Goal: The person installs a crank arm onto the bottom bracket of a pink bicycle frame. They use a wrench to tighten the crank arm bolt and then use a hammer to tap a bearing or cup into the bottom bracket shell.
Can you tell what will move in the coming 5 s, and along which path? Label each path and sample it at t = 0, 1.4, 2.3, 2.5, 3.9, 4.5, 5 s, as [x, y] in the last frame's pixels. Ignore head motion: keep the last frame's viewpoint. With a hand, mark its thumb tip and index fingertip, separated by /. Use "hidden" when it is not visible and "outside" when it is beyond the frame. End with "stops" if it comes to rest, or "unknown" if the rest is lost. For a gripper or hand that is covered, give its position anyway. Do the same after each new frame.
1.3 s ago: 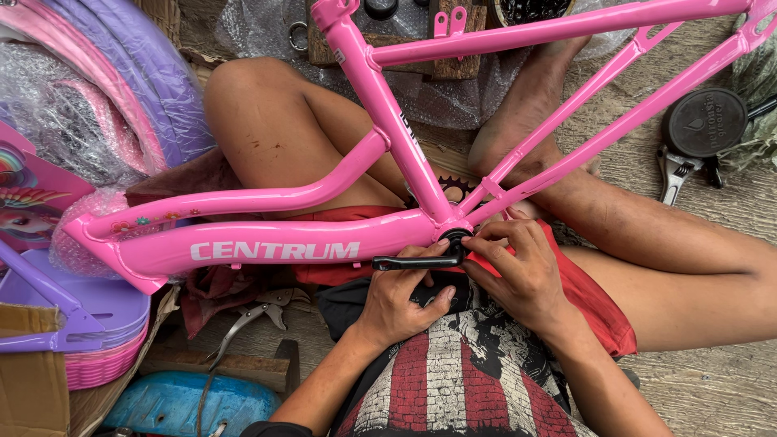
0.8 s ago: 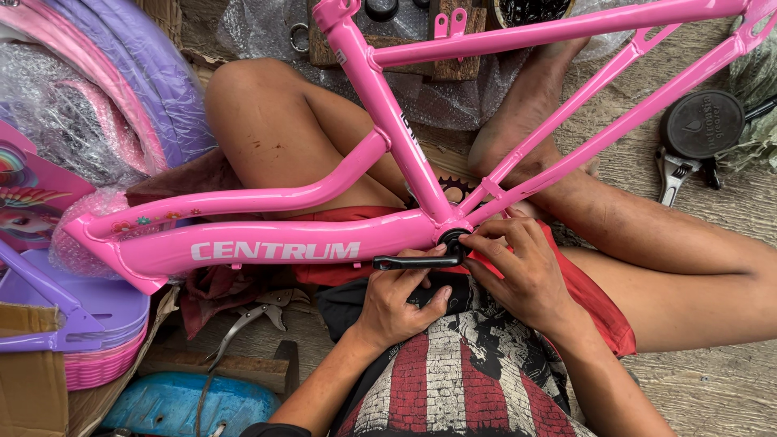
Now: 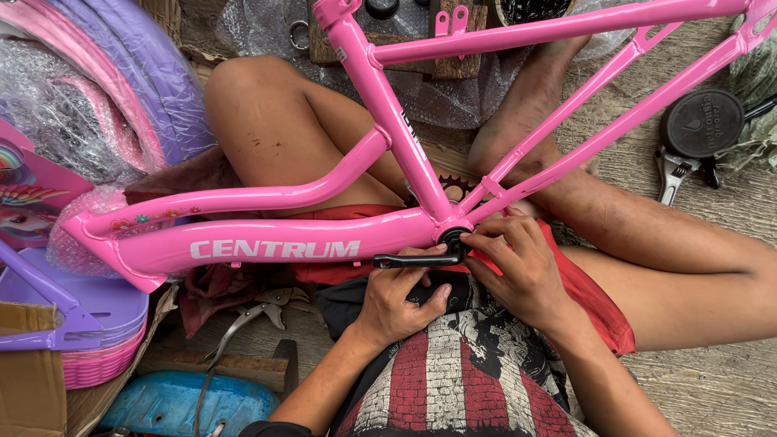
left hand: [447, 290]/[444, 248] [452, 292]/[442, 242] [452, 291]/[440, 237] [452, 288]/[442, 244] [456, 292]/[453, 234] stops

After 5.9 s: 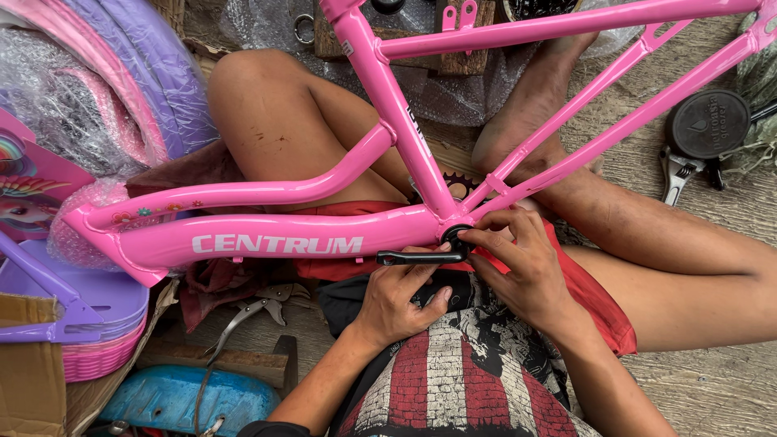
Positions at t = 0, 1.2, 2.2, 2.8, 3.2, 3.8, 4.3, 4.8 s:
right hand: [473, 257]/[464, 233] [468, 265]/[469, 225] [472, 260]/[465, 231] [468, 260]/[468, 234] [470, 264]/[465, 231] [472, 264]/[472, 216] [472, 261]/[475, 218] [475, 258]/[478, 219]

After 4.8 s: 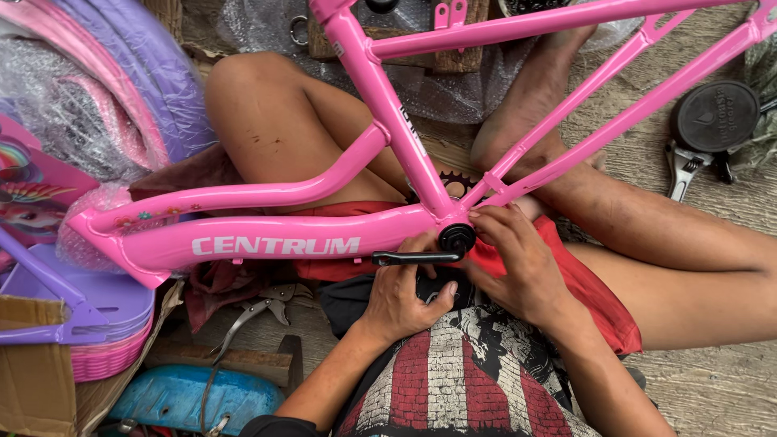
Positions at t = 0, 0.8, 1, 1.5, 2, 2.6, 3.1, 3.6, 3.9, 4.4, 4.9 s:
left hand: [451, 287]/[441, 244] [449, 282]/[438, 249] [437, 280]/[423, 256] [410, 260]/[385, 245] stops
right hand: [474, 256]/[476, 217] [479, 248]/[477, 220] [460, 265]/[472, 225] [464, 254]/[455, 233] [463, 259]/[454, 231] [467, 266]/[448, 239] [471, 256]/[448, 234] [465, 261]/[461, 231] [475, 258]/[451, 233] [469, 267]/[451, 233] [466, 258]/[455, 235]

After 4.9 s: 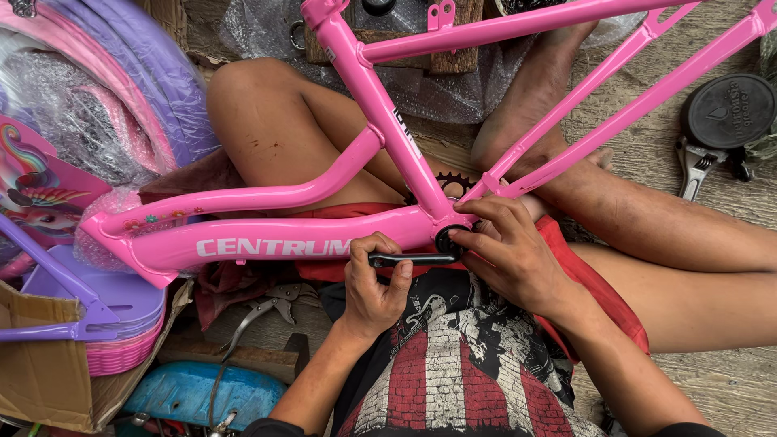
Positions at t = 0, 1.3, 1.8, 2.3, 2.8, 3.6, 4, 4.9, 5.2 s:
pink bicycle frame: [404, 154] [404, 154] [404, 154] [404, 154] [398, 163] [391, 150] [381, 151] [396, 145] [395, 147]
black crank arm: [413, 259] [416, 262] [416, 261] [417, 259] [430, 269] [445, 242] [436, 240] [435, 228] [440, 241]
black bottom bracket lock nut: [452, 239] [456, 242] [455, 242] [449, 242] [443, 252] [453, 228] [447, 224] [449, 226] [450, 231]
left hand: [410, 260]/[386, 249] [416, 265]/[389, 253] [415, 264]/[389, 252] [423, 260]/[402, 240] [450, 271]/[418, 266] [453, 246]/[446, 217] [448, 242]/[436, 210] [421, 235]/[447, 218] [438, 255]/[444, 221]
right hand: [466, 258]/[454, 234] [464, 259]/[469, 233] [467, 258]/[464, 231] [475, 258]/[473, 237] [631, 167]/[666, 138] [498, 90]/[513, 47] [495, 90]/[509, 43] [507, 116]/[523, 72] [642, 256]/[657, 240]

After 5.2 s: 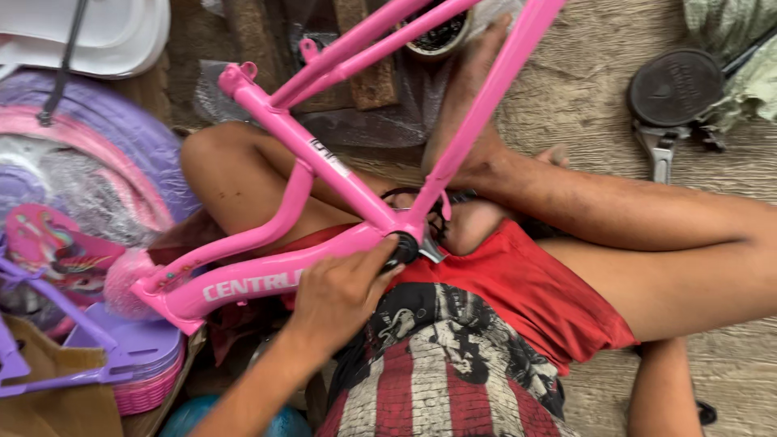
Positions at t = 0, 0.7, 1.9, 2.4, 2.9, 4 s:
pink bicycle frame: [340, 178] [353, 183] [349, 180] [348, 186] [349, 181] [359, 174]
black crank arm: [392, 259] [401, 260] [376, 267] [374, 272] [380, 274] [403, 261]
steel adjustable wrench: [660, 158] [660, 158] hidden [493, 288] [468, 270] [489, 198]
left hand: [393, 272]/[391, 239] [388, 276]/[399, 246] [373, 247]/[364, 249] [361, 267]/[351, 267] [372, 269]/[357, 270] [393, 257]/[378, 269]
right hand: [625, 245]/[641, 225] [670, 254]/[688, 239] outside [499, 310]/[513, 281] [483, 297]/[497, 270] [502, 216]/[506, 202]

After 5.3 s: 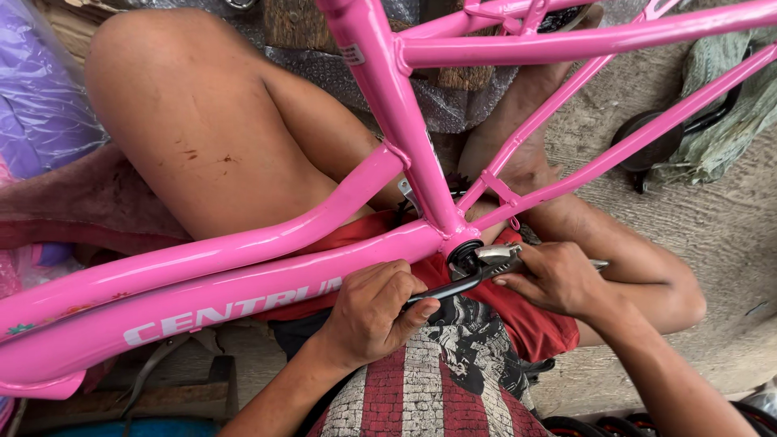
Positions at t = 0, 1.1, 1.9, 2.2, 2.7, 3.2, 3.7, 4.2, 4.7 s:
pink bicycle frame: [419, 164] [426, 165] [418, 171] [406, 167] [464, 173] [469, 216] [462, 227] stops
black crank arm: [443, 290] [456, 287] [451, 289] [455, 277] [484, 277] [489, 314] [489, 316] [485, 310] [484, 307]
black bottom bracket lock nut: [466, 257] hidden [468, 267] [469, 256] [511, 253] [509, 291] [478, 284] [482, 283] [491, 283]
steel adjustable wrench: [528, 260] [558, 224] [569, 250] [508, 283] [522, 306] [540, 347] [499, 340] [517, 320] [530, 295]
left hand: [440, 303]/[412, 297] [443, 296]/[417, 293] [444, 293]/[416, 290] [455, 297]/[432, 289] [493, 291]/[455, 295] [495, 329]/[469, 330] [487, 334]/[473, 330] [488, 328]/[464, 322] [488, 326]/[464, 317]
right hand: [502, 283]/[517, 264] [526, 259]/[549, 218] [534, 269]/[534, 231] [491, 290]/[503, 284] [511, 309]/[511, 296] [534, 346]/[528, 332] [497, 342]/[490, 339] [514, 325]/[510, 320] [527, 308]/[538, 308]

